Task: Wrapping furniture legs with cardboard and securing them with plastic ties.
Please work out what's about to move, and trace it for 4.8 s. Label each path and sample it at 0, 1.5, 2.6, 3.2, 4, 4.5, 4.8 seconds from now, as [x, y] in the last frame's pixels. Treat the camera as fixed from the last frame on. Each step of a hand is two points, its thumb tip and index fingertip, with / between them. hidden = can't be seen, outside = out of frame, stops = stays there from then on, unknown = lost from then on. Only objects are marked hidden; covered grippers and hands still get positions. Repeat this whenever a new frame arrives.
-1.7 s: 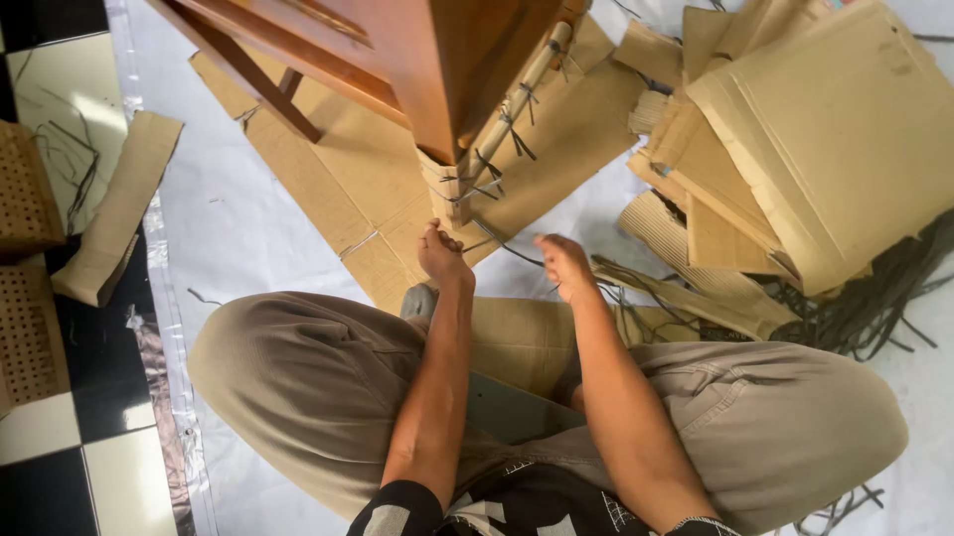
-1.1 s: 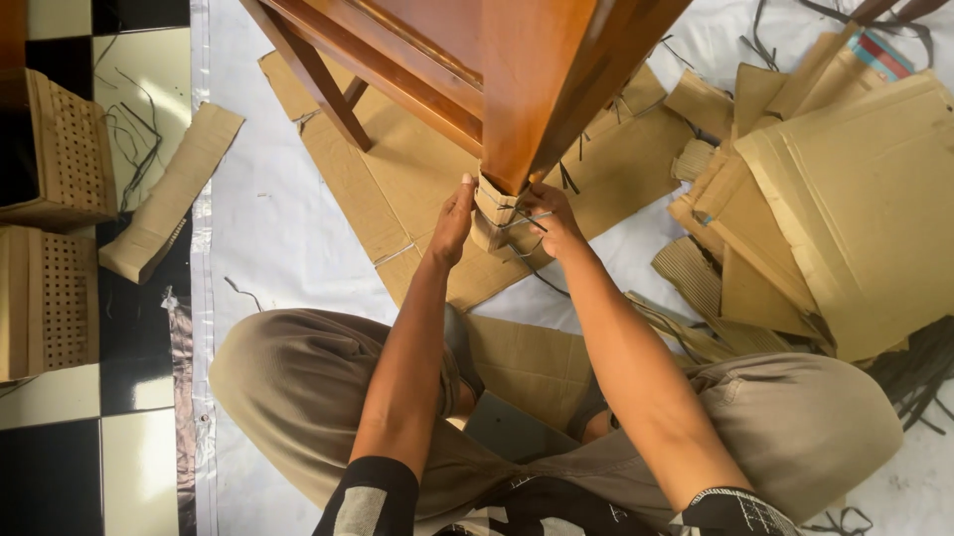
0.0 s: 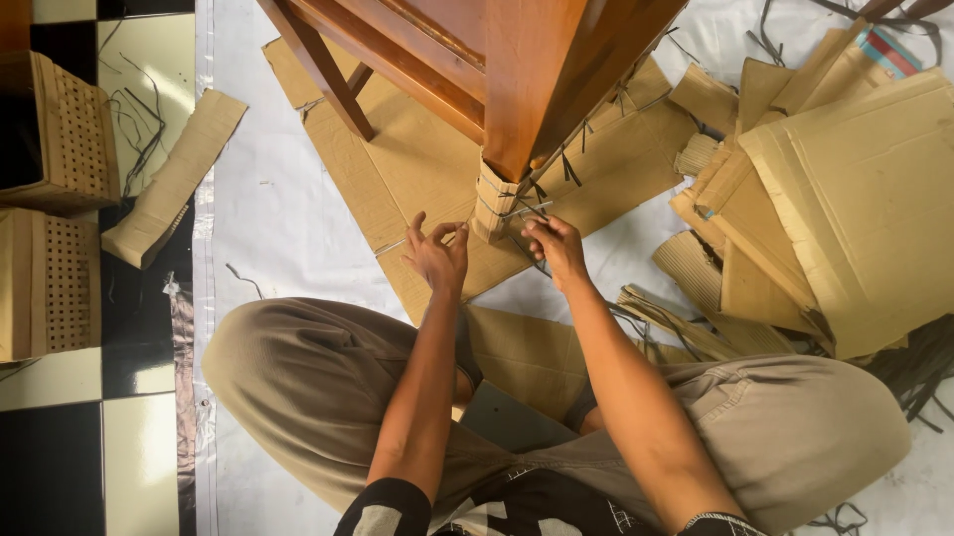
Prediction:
short dark plastic tie: [514, 220] [501, 241] [492, 231] [494, 230] [494, 232] [497, 229] [501, 228]
left hand: [464, 227]/[461, 228] [506, 249]/[500, 250] [493, 239]/[490, 241] [493, 232]/[494, 233] [493, 242]/[489, 233] [479, 227]/[478, 229] [478, 222]/[477, 226]
right hand: [526, 224]/[526, 220] [507, 239]/[507, 234] [500, 242]/[497, 235] [498, 238]/[500, 236] [501, 241]/[496, 235] [513, 235]/[516, 229] [520, 231]/[523, 228]

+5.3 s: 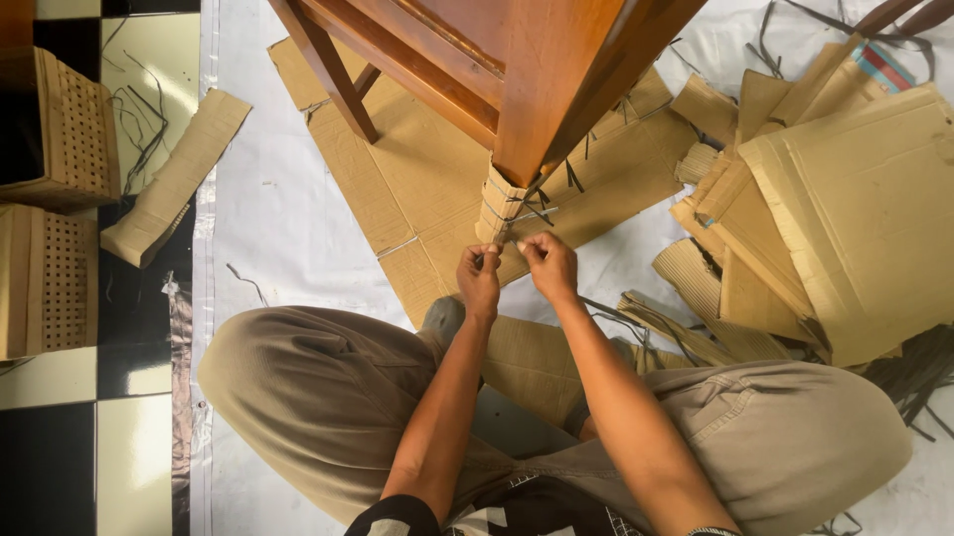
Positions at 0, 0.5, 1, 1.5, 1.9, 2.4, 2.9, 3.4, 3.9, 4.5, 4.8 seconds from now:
left hand: [493, 244]/[493, 248] [504, 249]/[502, 248] [508, 260]/[503, 249] [499, 260]/[500, 253] [501, 260]/[502, 256] [497, 261]/[498, 253] [494, 255]/[498, 250] [488, 238]/[496, 243] stops
right hand: [518, 247]/[525, 248] [515, 254]/[514, 244] [506, 243]/[510, 242] [494, 247]/[502, 249] [493, 248]/[503, 243] [503, 245]/[505, 242] stops

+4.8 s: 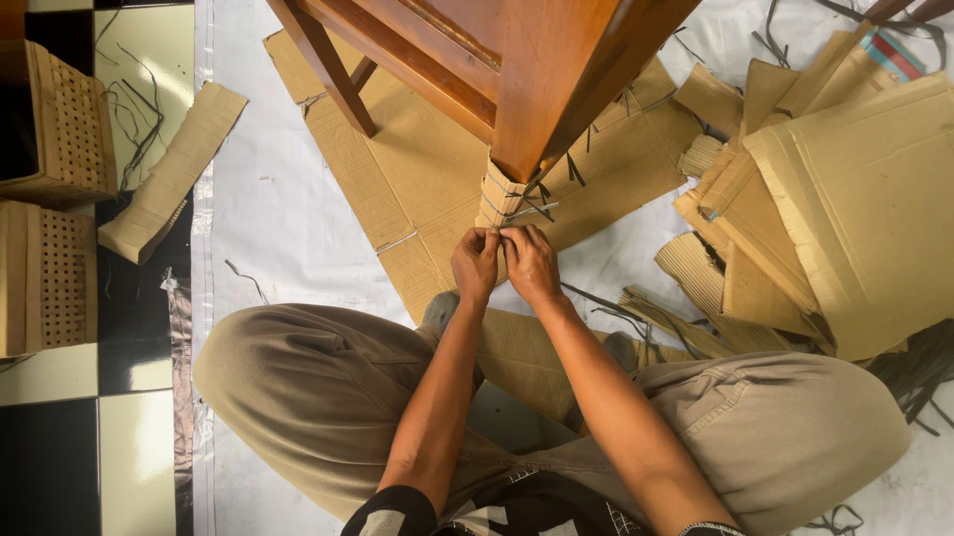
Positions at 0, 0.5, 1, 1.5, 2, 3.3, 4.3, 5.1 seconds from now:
short dark plastic tie: [498, 228] [501, 231] [504, 227] [508, 226] [509, 228] [534, 225] stops
tangled bunch of dark plastic ties: hidden hidden hidden hidden hidden [703, 380] [703, 380] [748, 455]
left hand: [493, 232]/[496, 240] [496, 242]/[497, 232] [489, 230]/[492, 228] [490, 228]/[490, 229] [499, 242]/[501, 244] [574, 327]/[571, 327] [629, 359]/[624, 354] [627, 360]/[621, 357]
right hand: [505, 240]/[500, 233] [506, 241]/[504, 235] [516, 236]/[519, 228] [520, 226]/[529, 225] [530, 232]/[536, 230] [582, 331]/[579, 328] [651, 372]/[645, 365] [690, 421]/[697, 419]

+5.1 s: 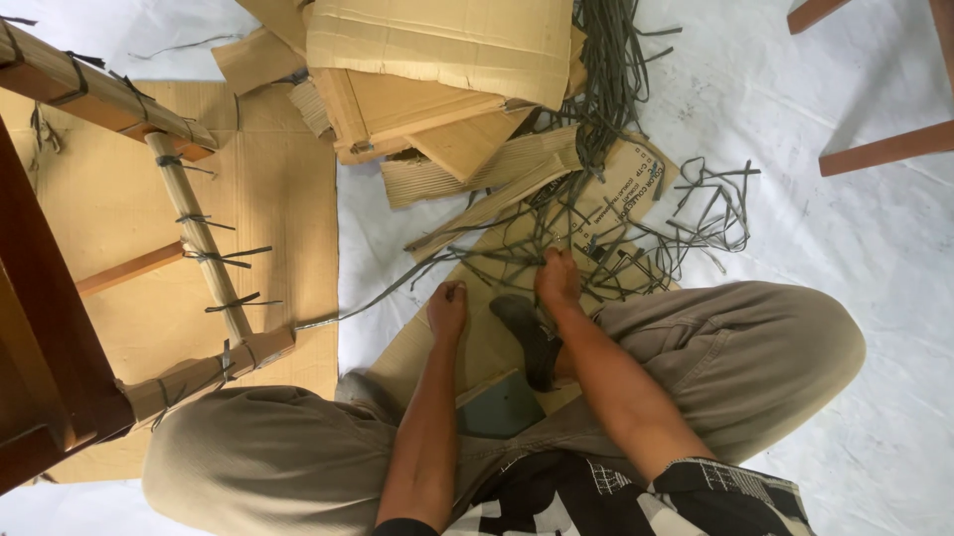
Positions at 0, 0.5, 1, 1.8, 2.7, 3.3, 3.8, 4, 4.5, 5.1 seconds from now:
short dark plastic tie: [465, 274] [492, 286] hidden hidden hidden [493, 281] [424, 284] [409, 282] [404, 275] [345, 278]
tangled bunch of dark plastic ties: [596, 243] [587, 246] [586, 260] [574, 256] [568, 252] [528, 234] [464, 195] [450, 215] [456, 203] [469, 197]
left hand: [461, 286]/[460, 285] [496, 301]/[492, 284] [548, 318]/[541, 280] [554, 312]/[550, 274] [555, 318]/[550, 277] [489, 289]/[497, 275] [413, 287]/[416, 273] [403, 289]/[402, 281] [407, 272]/[401, 270] [351, 280]/[357, 282]
right hand: [545, 267]/[548, 259] [608, 222]/[630, 221] [684, 211]/[721, 218] [667, 184]/[671, 174] [623, 255]/[634, 240] [515, 268]/[533, 253] [440, 180]/[476, 185] [437, 215]/[458, 226] [447, 218]/[470, 209] [327, 257]/[325, 255]

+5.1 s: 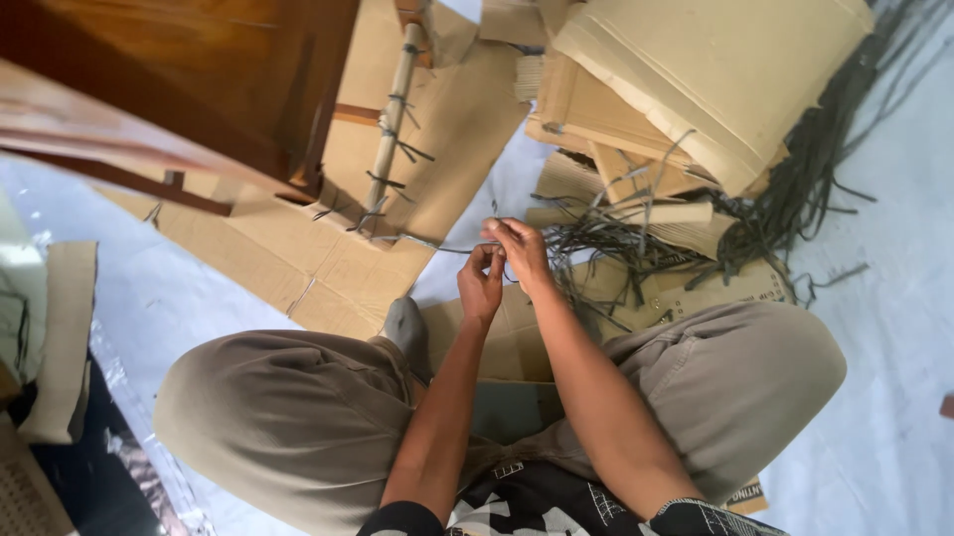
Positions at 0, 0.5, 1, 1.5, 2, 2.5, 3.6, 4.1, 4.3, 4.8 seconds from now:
short dark plastic tie: [493, 247] [452, 246] [437, 271] [439, 293] [435, 261] [407, 241] [377, 293] [375, 291] [374, 288] [377, 278]
left hand: [500, 252]/[502, 256] [387, 274]/[383, 267] [375, 264]/[340, 247] [359, 278]/[341, 261] [330, 222]/[337, 219] [369, 229]/[373, 244] [371, 274]/[371, 274] [375, 280]/[376, 284] [376, 282]/[375, 286] [389, 293]/[386, 288]
right hand: [490, 223]/[486, 221] [448, 243]/[450, 231] [432, 272]/[431, 262] [429, 272]/[427, 265] [420, 221]/[423, 210] [396, 222]/[392, 215] [381, 291]/[383, 289] [383, 304]/[380, 304] [388, 291]/[383, 283] [372, 282]/[376, 274]

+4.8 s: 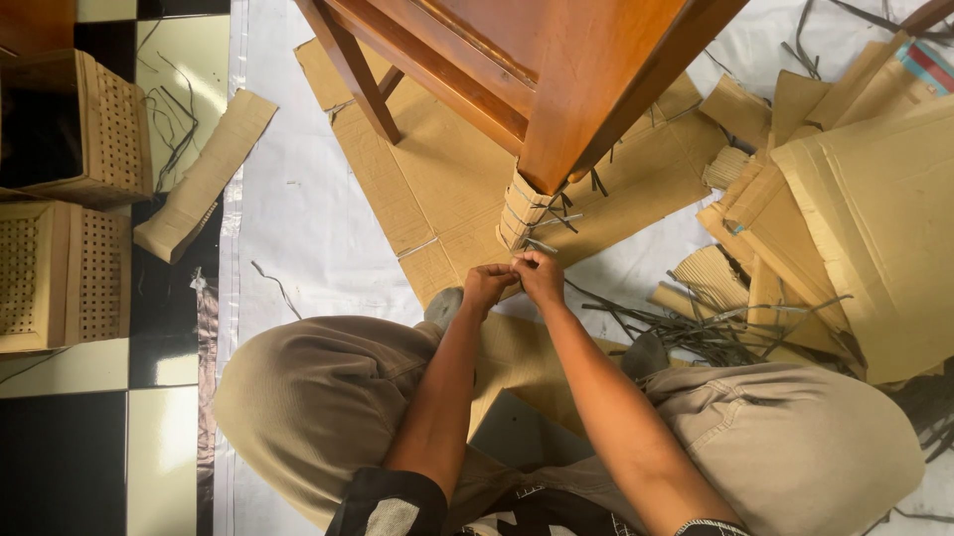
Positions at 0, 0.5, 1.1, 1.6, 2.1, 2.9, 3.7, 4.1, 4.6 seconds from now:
short dark plastic tie: [514, 261] [507, 261] [509, 257] [506, 248] [508, 257] [510, 240] [505, 248] [511, 257] [515, 253]
left hand: [517, 279]/[514, 273] [505, 264]/[502, 267] [503, 253]/[511, 252] [507, 256]/[511, 254] [508, 274]/[507, 261] [488, 243]/[484, 247] [498, 261]/[500, 254] [515, 263]/[515, 258] [516, 272]/[516, 264]
right hand: [511, 262]/[514, 257] [519, 269]/[511, 258] [512, 261]/[512, 262] [516, 261]/[513, 256] [520, 268]/[509, 262] [534, 246]/[540, 244] [534, 262]/[537, 260] [517, 273]/[518, 265] [513, 257]/[514, 252]

